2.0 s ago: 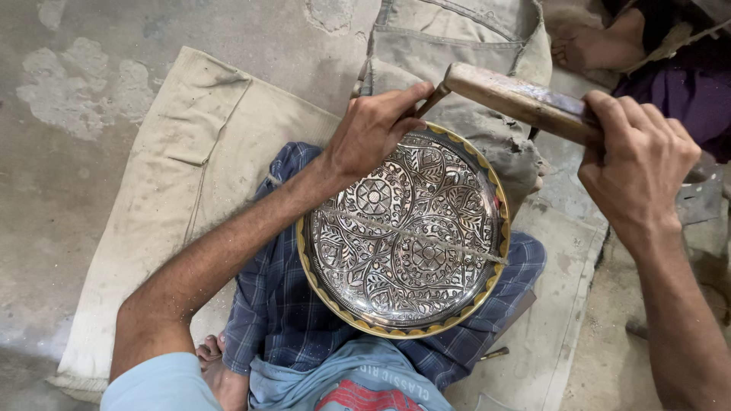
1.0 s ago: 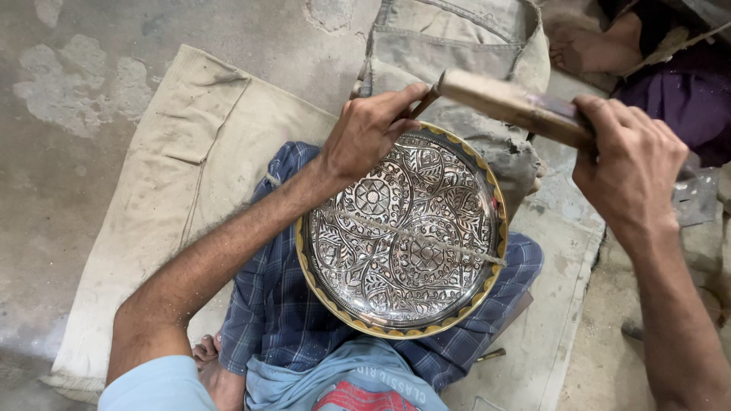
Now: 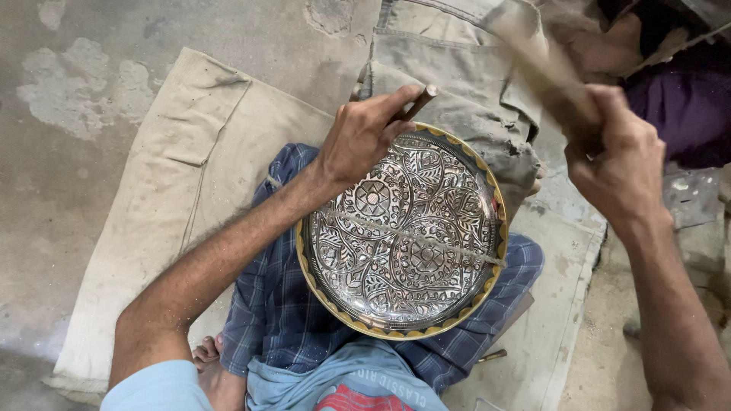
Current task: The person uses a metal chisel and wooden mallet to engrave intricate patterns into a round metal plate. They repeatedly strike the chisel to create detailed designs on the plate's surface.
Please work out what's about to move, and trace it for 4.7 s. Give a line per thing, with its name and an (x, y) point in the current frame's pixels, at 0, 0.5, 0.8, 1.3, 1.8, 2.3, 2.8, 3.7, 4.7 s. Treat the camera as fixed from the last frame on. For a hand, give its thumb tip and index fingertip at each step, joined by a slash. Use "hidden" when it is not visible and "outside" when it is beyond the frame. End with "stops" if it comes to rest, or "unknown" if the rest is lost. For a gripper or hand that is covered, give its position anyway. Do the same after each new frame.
wooden mallet: (565, 97) (588, 89) (560, 107) (584, 88) (578, 94) (576, 97) (559, 102) (541, 114) (573, 87)
metal chisel: (412, 110) (412, 110) (415, 112) (411, 111) (411, 112) (410, 113) (407, 112) (401, 110) (397, 112)
left hand: (413, 123)/(420, 94) (415, 123)/(422, 90) (413, 123)/(423, 89) (408, 124)/(419, 93) (410, 125)/(419, 93) (408, 126)/(417, 95) (405, 125)/(413, 94) (404, 127)/(405, 93) (399, 126)/(400, 94)
right hand: (589, 136)/(588, 96) (577, 127)/(598, 99) (585, 138)/(584, 96) (575, 126)/(592, 93) (570, 125)/(590, 92) (575, 120)/(595, 89) (588, 126)/(594, 89) (568, 128)/(564, 99) (559, 119)/(580, 82)

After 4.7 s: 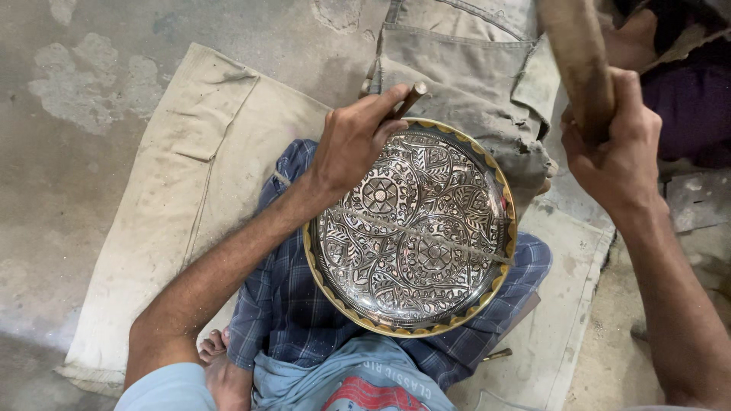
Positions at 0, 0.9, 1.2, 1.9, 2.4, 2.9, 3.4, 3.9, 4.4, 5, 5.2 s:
wooden mallet: (587, 82) (552, 107) (548, 106) (568, 125) (545, 169) (528, 267) (598, 218) (642, 202) (632, 204) (621, 216) (659, 209)
metal chisel: (403, 107) (403, 109) (399, 107) (320, 131) (316, 249) (342, 112) (469, 116) (507, 163) stops
round engraved metal plate: (409, 227) (409, 227) (409, 227) (409, 227) (413, 234) (421, 242) (412, 249) stops
piece of twine: (407, 229) (407, 229) (407, 229) (407, 229) (407, 229) (420, 223) (413, 227) stops
left hand: (405, 122)/(407, 89) (400, 121)/(409, 94) (399, 121)/(402, 91) (345, 149)/(324, 118) (345, 250)/(318, 237) (364, 127)/(339, 96) (469, 134)/(481, 100) (494, 175)/(527, 148) stops
right hand: (571, 116)/(594, 77) (588, 123)/(579, 92) (582, 121)/(573, 88) (546, 169)/(573, 137) (530, 217)/(540, 173) (514, 316)/(519, 276) (563, 261)/(578, 224) (600, 252)/(652, 214) (626, 246)/(666, 206) (635, 262)/(653, 214) (642, 249)/(685, 205)

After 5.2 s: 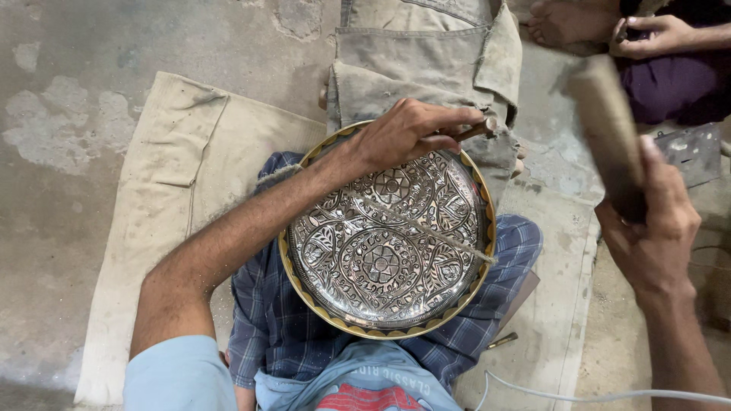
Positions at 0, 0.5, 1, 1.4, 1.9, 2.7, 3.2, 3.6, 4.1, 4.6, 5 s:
wooden mallet: (617, 154) (630, 149) (608, 152) (577, 154) (577, 151) (580, 145) (578, 144) (609, 126) (599, 125) (587, 125) (575, 132)
metal chisel: (468, 134) (467, 135) (462, 132) (456, 125) (455, 124) (452, 125) (448, 125) (446, 122) (444, 120) (441, 117) (438, 113)
left hand: (457, 151)/(482, 119) (455, 148)/(479, 123) (451, 146)/(476, 113) (449, 141)/(471, 110) (446, 139)/(469, 109) (444, 137)/(467, 109) (442, 133)/(463, 111) (439, 132)/(459, 108) (437, 133)/(455, 107) (435, 130)/(454, 101) (434, 126)/(448, 93)
right hand: (609, 196)/(638, 145) (616, 194)/(641, 144) (615, 187)/(643, 127) (613, 189)/(604, 146) (615, 189)/(604, 139) (610, 158)/(598, 127) (612, 160)/(595, 126) (610, 164)/(617, 105) (612, 162)/(617, 101) (613, 152)/(622, 97) (607, 151)/(585, 107)

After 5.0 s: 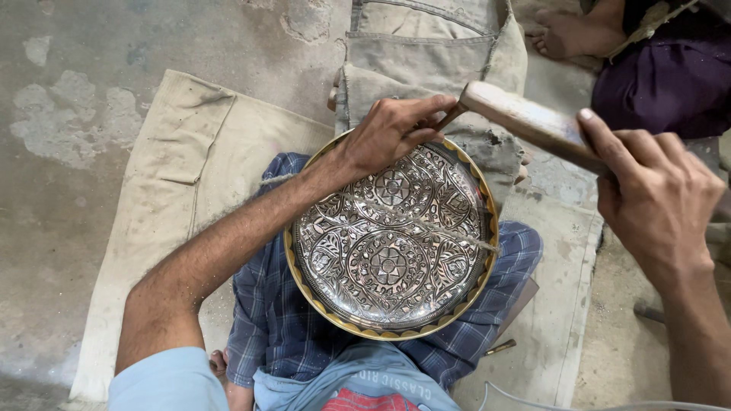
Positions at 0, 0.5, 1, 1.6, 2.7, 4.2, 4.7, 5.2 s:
wooden mallet: (580, 145) (576, 141) (580, 139) (583, 133) (605, 107) (586, 108) (578, 109) (574, 114)
metal chisel: (444, 121) (439, 118) (439, 116) (436, 116) (433, 115) (429, 109) stops
left hand: (440, 134)/(455, 101) (436, 131)/(450, 100) (435, 128)/(448, 99) (434, 129)/(448, 95) (427, 129)/(443, 98) (426, 123)/(439, 91) (423, 123)/(436, 92) (422, 118)/(434, 90)
right hand: (611, 164)/(591, 120) (603, 164)/(588, 122) (600, 164)/(586, 118) (611, 154)/(595, 100) (597, 158)/(635, 81) (595, 147)/(616, 76) (594, 148)/(608, 76) (592, 153)/(600, 84)

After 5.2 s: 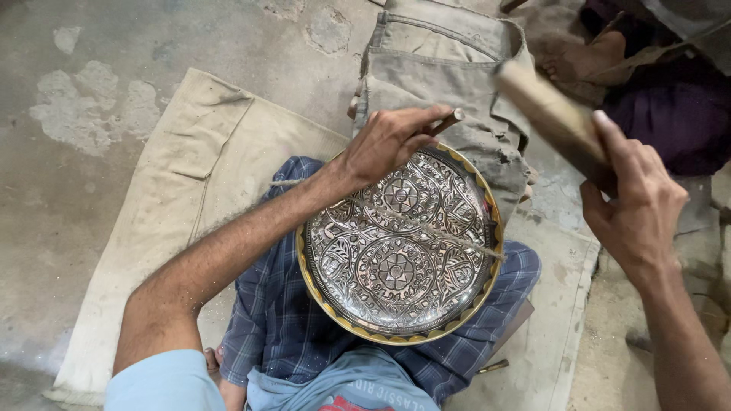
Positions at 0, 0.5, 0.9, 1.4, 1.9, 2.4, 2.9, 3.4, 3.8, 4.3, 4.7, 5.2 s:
wooden mallet: (580, 142) (572, 138) (567, 148) (561, 145) (560, 136) (567, 121) (572, 112) (580, 107) (564, 132) (561, 131) (573, 103) (571, 104)
metal chisel: (439, 127) (437, 125) (433, 122) (428, 123) (426, 120) (424, 120) (423, 121) (420, 121) stops
left hand: (436, 137)/(449, 111) (434, 138)/(446, 107) (429, 135)/(440, 105) (427, 136)/(438, 104) (426, 134)/(437, 104) (426, 134)/(435, 102) (422, 132)/(431, 100) (418, 131)/(426, 99) (417, 132)/(426, 101) (416, 130)/(426, 101) (414, 130)/(425, 102) (411, 127)/(421, 100)
right hand: (595, 180)/(606, 115) (600, 170)/(596, 107) (589, 175)/(569, 124) (581, 172)/(561, 121) (582, 163)/(566, 111) (588, 165)/(588, 101) (584, 164)/(592, 89) (582, 158)/(603, 89) (587, 150)/(571, 99) (580, 148)/(560, 107) (573, 153)/(597, 84) (575, 145)/(599, 79)

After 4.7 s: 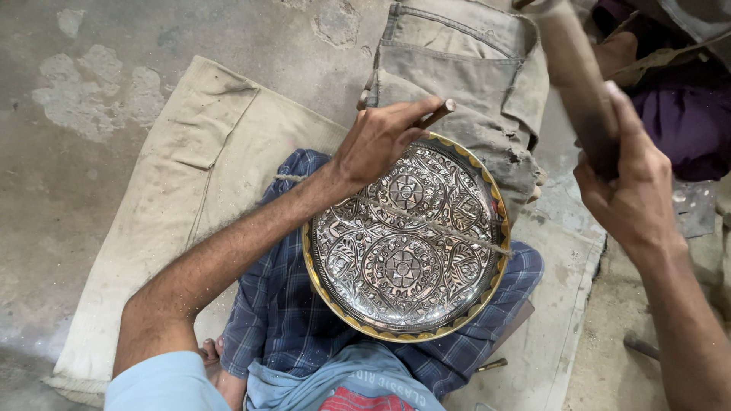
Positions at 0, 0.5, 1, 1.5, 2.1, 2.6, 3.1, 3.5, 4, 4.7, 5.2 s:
wooden mallet: (589, 108) (587, 109) (578, 116) (567, 128) (581, 108) (570, 113) (562, 115) (555, 135) (553, 135) (559, 105) (563, 101)
metal chisel: (428, 120) (426, 120) (423, 120) (420, 120) (418, 119) (415, 119) (415, 120) (412, 116) (410, 117) stops
left hand: (424, 128)/(437, 101) (421, 126)/(433, 98) (419, 127)/(430, 101) (419, 129)/(428, 100) (418, 130)/(430, 98) (416, 129)/(425, 98) (414, 129)/(425, 99) (414, 129)/(422, 96) (412, 129)/(419, 97) (407, 128)/(417, 99) (404, 127)/(415, 99)
right hand: (587, 159)/(616, 90) (589, 151)/(618, 85) (598, 154)/(608, 96) (590, 153)/(591, 98) (580, 155)/(612, 86) (579, 159)/(600, 95) (583, 158)/(594, 95) (579, 149)/(557, 106) (573, 149)/(555, 105) (570, 159)/(586, 88) (572, 153)/(593, 86)

